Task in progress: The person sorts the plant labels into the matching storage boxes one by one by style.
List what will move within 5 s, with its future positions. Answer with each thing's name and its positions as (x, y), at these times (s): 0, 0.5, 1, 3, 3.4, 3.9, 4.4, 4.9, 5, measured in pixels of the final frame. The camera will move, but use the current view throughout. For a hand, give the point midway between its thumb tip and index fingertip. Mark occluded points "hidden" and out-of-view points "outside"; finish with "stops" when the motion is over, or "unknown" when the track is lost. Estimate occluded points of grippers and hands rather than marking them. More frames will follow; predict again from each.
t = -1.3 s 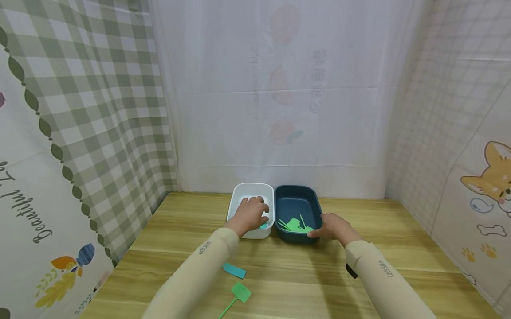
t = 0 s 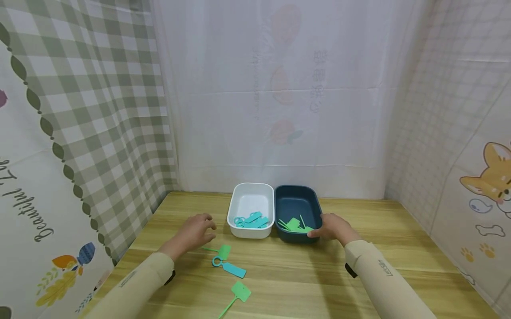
blue ring plant label: (231, 269) (231, 269) (231, 269) (232, 266) (231, 261) (229, 254) (226, 244) (229, 235) (230, 233)
left hand: (219, 236) (220, 259) (220, 264) (220, 265) (219, 261) (216, 255) (212, 246) (216, 237) (218, 235)

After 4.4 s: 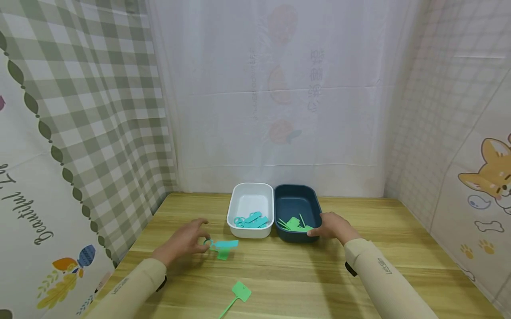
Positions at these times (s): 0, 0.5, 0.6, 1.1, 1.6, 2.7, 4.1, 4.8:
blue ring plant label: (224, 245) (227, 235) (229, 233) (237, 223) (246, 215) hidden hidden hidden
left hand: (212, 246) (216, 237) (218, 235) (226, 224) (235, 217) (245, 215) (210, 238) (217, 251)

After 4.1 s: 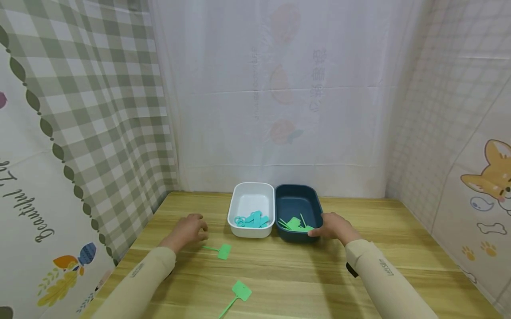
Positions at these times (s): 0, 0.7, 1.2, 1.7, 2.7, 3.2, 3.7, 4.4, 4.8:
left hand: (210, 237) (217, 251) (225, 254) (226, 256) (226, 255) (225, 257) (226, 257) (225, 255) (221, 247)

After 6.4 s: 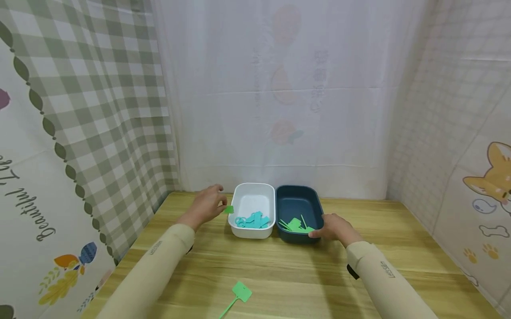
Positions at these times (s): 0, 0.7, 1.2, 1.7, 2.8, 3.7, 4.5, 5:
green T-shaped plant label: (228, 209) (252, 207) (271, 209) (285, 217) (293, 224) hidden hidden hidden
left hand: (230, 208) (254, 206) (274, 208) (289, 216) (302, 229) (302, 220) (278, 223) (261, 225)

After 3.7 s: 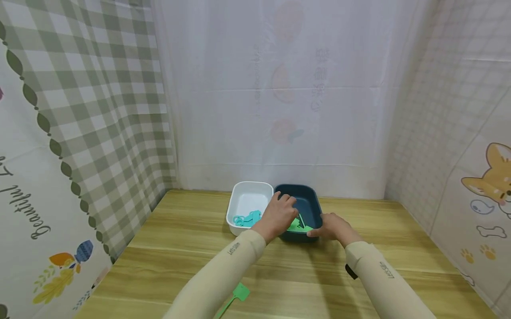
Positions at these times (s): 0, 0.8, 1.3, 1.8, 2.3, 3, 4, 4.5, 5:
green T-shaped plant label: (237, 296) (237, 296) (237, 296) (237, 296) (237, 296) (237, 296) (238, 269) stops
left hand: (301, 219) (277, 222) (259, 224) (245, 227) (232, 234) (234, 265) (239, 274) (236, 271) (221, 271)

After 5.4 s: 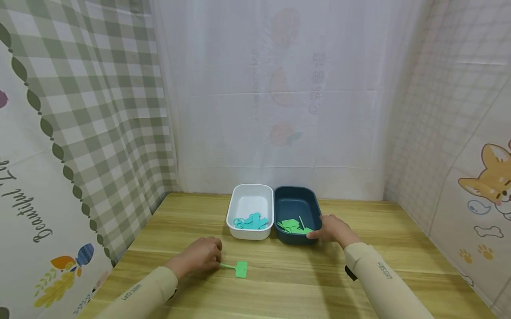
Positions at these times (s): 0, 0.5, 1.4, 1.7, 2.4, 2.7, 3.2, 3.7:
green T-shaped plant label: (237, 269) (244, 264) (263, 245) (268, 241) (274, 221) (280, 216) (292, 213) hidden
left hand: (223, 268) (230, 262) (249, 244) (254, 239) (261, 223) (266, 219) (282, 216) (290, 218)

